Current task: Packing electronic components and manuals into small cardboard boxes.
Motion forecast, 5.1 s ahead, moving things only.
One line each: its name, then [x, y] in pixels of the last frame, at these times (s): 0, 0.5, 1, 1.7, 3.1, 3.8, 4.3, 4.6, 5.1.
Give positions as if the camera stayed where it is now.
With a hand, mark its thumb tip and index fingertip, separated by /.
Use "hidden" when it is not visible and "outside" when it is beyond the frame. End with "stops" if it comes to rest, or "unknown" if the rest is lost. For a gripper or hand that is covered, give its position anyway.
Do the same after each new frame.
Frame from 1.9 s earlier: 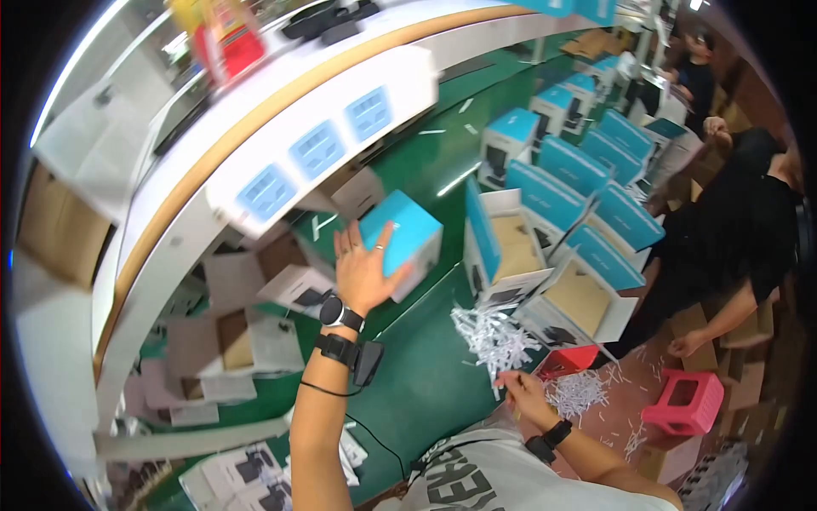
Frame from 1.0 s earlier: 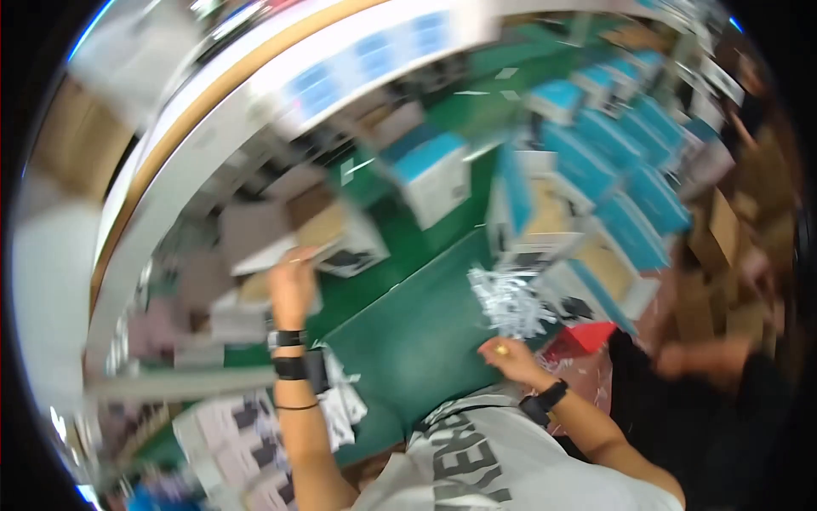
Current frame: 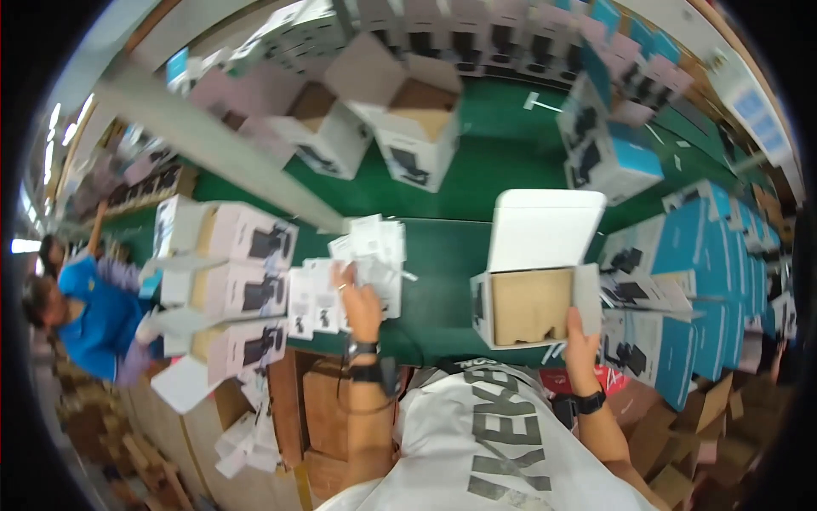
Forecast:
white product box with blue lid: [530, 304] [515, 298] [526, 291] [524, 297] [522, 301] [518, 297] [518, 295] [514, 293] [521, 287]
small yellow-handled knife: hidden hidden [568, 313] [592, 303] [575, 322] [583, 318] [558, 305] [541, 297] [511, 282]
left hand: [363, 285]/[339, 263] [505, 335]/[526, 269] [534, 343]/[548, 286] [517, 346]/[542, 302] [514, 347]/[544, 302] [510, 347]/[540, 302] [510, 347]/[536, 308] [505, 342]/[528, 314] [504, 346]/[521, 323]
right hand: [573, 312]/[575, 306] [559, 313]/[567, 304] [557, 304]/[567, 289] [581, 298]/[587, 294] [562, 289]/[557, 300] [567, 318]/[575, 315] [585, 330]/[593, 319] [526, 281]/[532, 271] [488, 281]/[494, 273]

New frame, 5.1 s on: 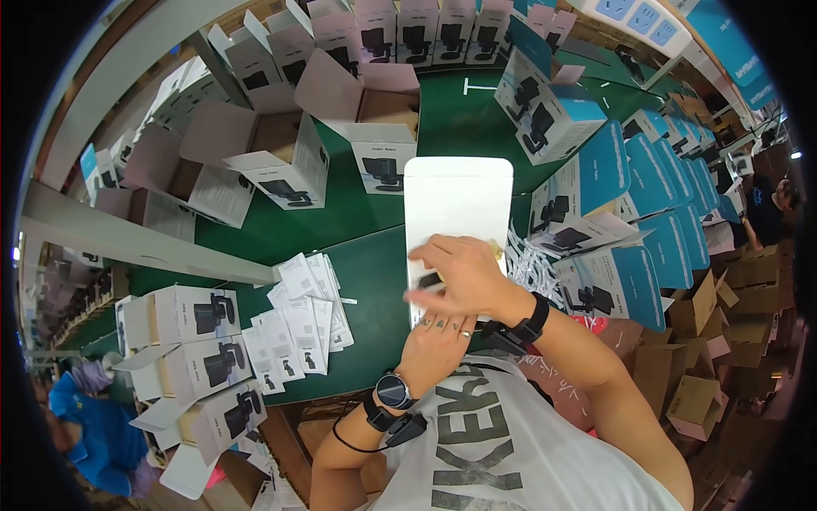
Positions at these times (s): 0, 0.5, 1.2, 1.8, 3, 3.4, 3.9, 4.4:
white product box with blue lid: [457, 275] [456, 284] [466, 304] [464, 292] [487, 284] [492, 278] [557, 145] [563, 132]
white product box with blue lid: [386, 137] [386, 137] [386, 137] [386, 137] [386, 137] [386, 137] [386, 137] [496, 105]
small yellow-handled knife: [440, 275] hidden hidden hidden hidden hidden [497, 355] [508, 337]
left hand: [462, 336]/[469, 309] [465, 333]/[473, 294] [453, 338]/[429, 304] [434, 337]/[439, 307] [482, 326]/[479, 258] [481, 326]/[480, 259] [555, 185]/[546, 138] [458, 141]/[455, 121]
right hand: [418, 282]/[420, 272] [538, 239]/[542, 217] [507, 341]/[510, 299] [496, 332]/[503, 309] [518, 254]/[513, 276] [500, 278]/[513, 291] [500, 326]/[486, 331] [506, 316]/[497, 319]

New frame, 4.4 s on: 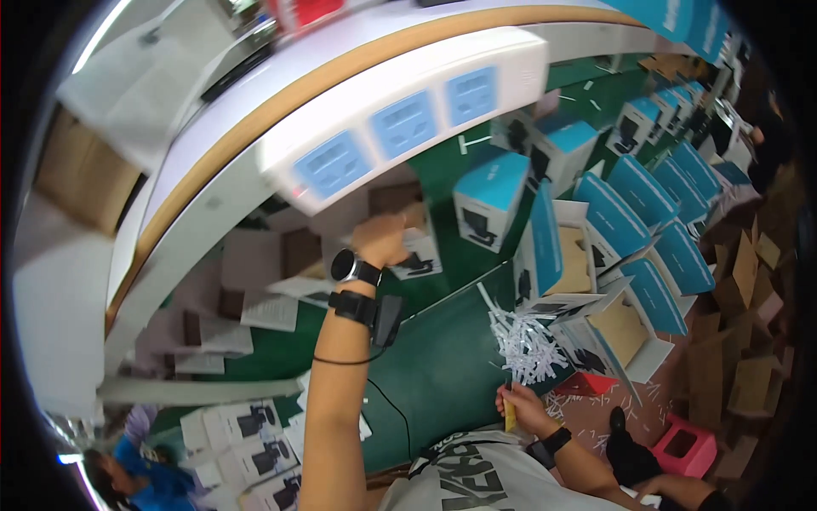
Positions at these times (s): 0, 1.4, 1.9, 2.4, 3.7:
white product box with blue lid: [405, 233] [429, 392] [406, 412] [412, 412] [419, 403]
small yellow-handled knife: [509, 409] [510, 410] [512, 408] [521, 393] hidden
white folded paper manual: hidden [317, 421] [368, 428] [378, 437] hidden
left hand: [410, 251]/[405, 228] [297, 431]/[293, 406] [378, 434]/[347, 405] [405, 443]/[365, 401] [315, 425]/[317, 422]
right hand: [504, 390]/[497, 393] [490, 402]/[493, 382] [497, 405]/[495, 397] [504, 395]/[502, 380] [515, 402]/[517, 394]

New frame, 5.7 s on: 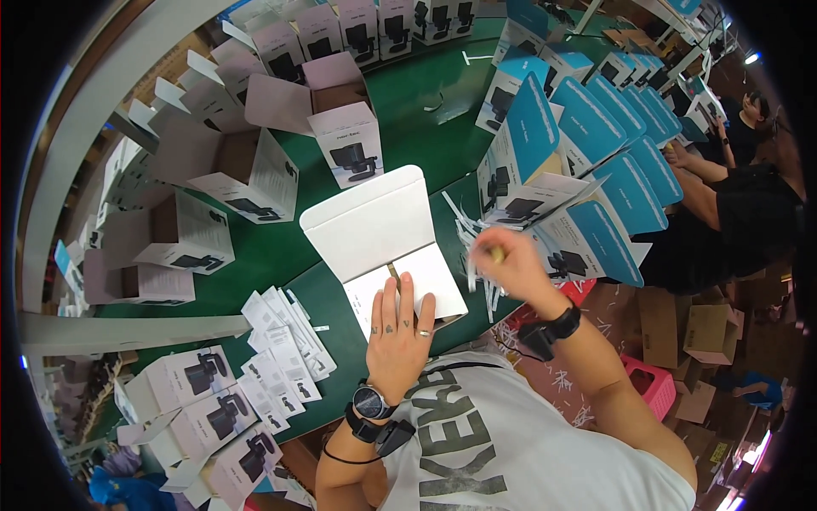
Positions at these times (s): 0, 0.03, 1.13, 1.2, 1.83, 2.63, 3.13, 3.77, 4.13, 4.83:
white product box with blue lid: [403, 294] [406, 294] [396, 292] [400, 290] [396, 301] [408, 289] [401, 292] [404, 280] [423, 212] [494, 94]
white product box with blue lid: [346, 129] [346, 129] [346, 129] [346, 129] [346, 129] [346, 129] [346, 129] [346, 129] [346, 129] [430, 84]
small yellow-handled knife: [495, 254] [506, 241] [413, 273] [469, 226] hidden hidden hidden hidden hidden hidden
left hand: [425, 326]/[430, 293] [427, 328]/[431, 294] [421, 339]/[425, 309] [421, 335]/[425, 303] [413, 348]/[404, 322] [400, 351]/[400, 332] [439, 326]/[430, 282] [412, 326]/[406, 271] [431, 237]/[410, 189] [452, 88]/[442, 74]
right hand: [471, 270]/[472, 259] [484, 259]/[486, 248] [410, 282]/[405, 256] [452, 255]/[448, 225] [438, 322]/[425, 291] [465, 315]/[459, 291] [453, 316]/[446, 302] [453, 301]/[446, 293] [494, 298]/[485, 300] [522, 311]/[519, 326]

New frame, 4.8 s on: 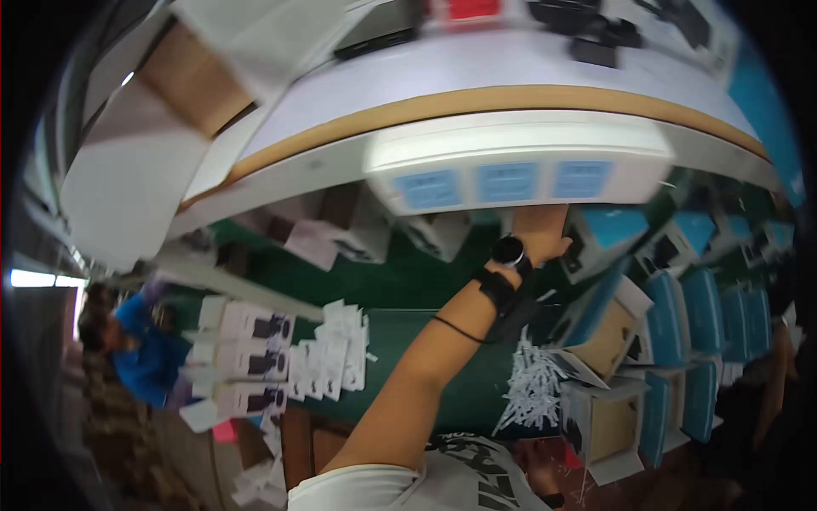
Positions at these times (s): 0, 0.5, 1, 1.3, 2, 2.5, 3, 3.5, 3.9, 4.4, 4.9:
white product box with blue lid: [541, 220] [492, 330] [523, 333] [516, 352] [479, 357] [457, 356] [451, 356] [453, 359] [451, 356] [459, 352] [470, 348]
small yellow-handled knife: hidden [536, 373] [505, 399] [509, 398] [518, 394] [525, 392] [492, 360] [480, 377] [491, 382] [442, 367] [396, 351]
white folded paper manual: hidden [286, 376] [318, 362] [308, 368] [317, 381] hidden hidden hidden hidden hidden hidden
left hand: [565, 227]/[565, 206] [399, 365]/[417, 356] [319, 373]/[300, 364] [316, 376]/[295, 371] [319, 397]/[323, 318] [404, 392]/[384, 336] [448, 403]/[449, 361] [445, 402]/[447, 362] [435, 403]/[438, 366] [432, 401]/[438, 376] [429, 410]/[438, 390]
right hand: [527, 441]/[517, 450] [518, 376]/[532, 352] [510, 373]/[513, 367] [504, 396]/[510, 394] [471, 396]/[481, 372] [488, 388]/[501, 372] [481, 359]/[489, 351] [467, 376]/[474, 372] [480, 375]/[490, 366] [415, 353]/[417, 344] [393, 359]/[396, 349]

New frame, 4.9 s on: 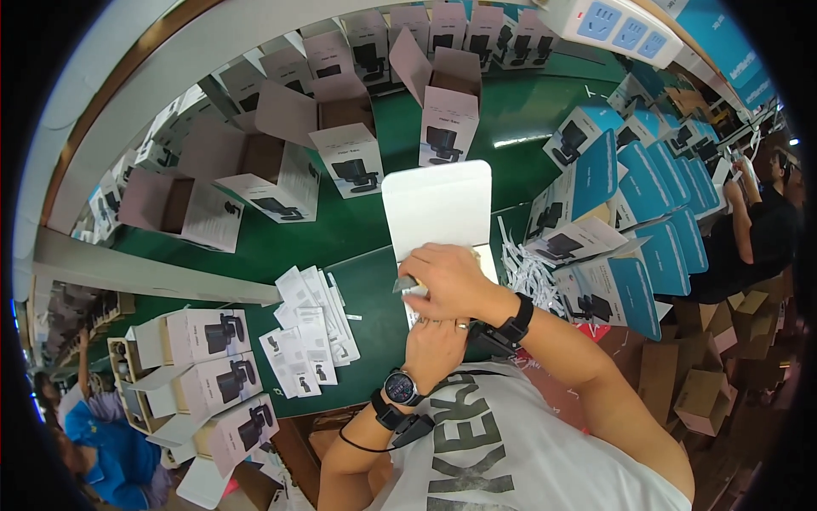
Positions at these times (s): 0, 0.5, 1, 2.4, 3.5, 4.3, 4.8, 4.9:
white product box with blue lid: [444, 275] [447, 282] [437, 294] [453, 266] [539, 142] [544, 155] stops
white product box with blue lid: [449, 114] [449, 114] [449, 114] [449, 114] [449, 114] [433, 202] [451, 261] [451, 261]
small yellow-handled knife: [411, 281] [537, 217] hidden hidden [675, 423] [658, 445] [555, 320] [539, 341]
left hand: [460, 339]/[460, 314] [461, 339]/[465, 290] [433, 336]/[429, 308] [462, 315]/[459, 261] [527, 172]/[534, 133] [381, 243]/[417, 224] [319, 328]/[305, 311] [307, 341]/[287, 333]
right hand: [410, 292]/[410, 278] [517, 224]/[514, 201] [498, 326]/[495, 289] [478, 317]/[476, 300] [705, 390]/[689, 404] [704, 383]/[696, 392] [550, 295]/[546, 288] [536, 316]/[532, 310]

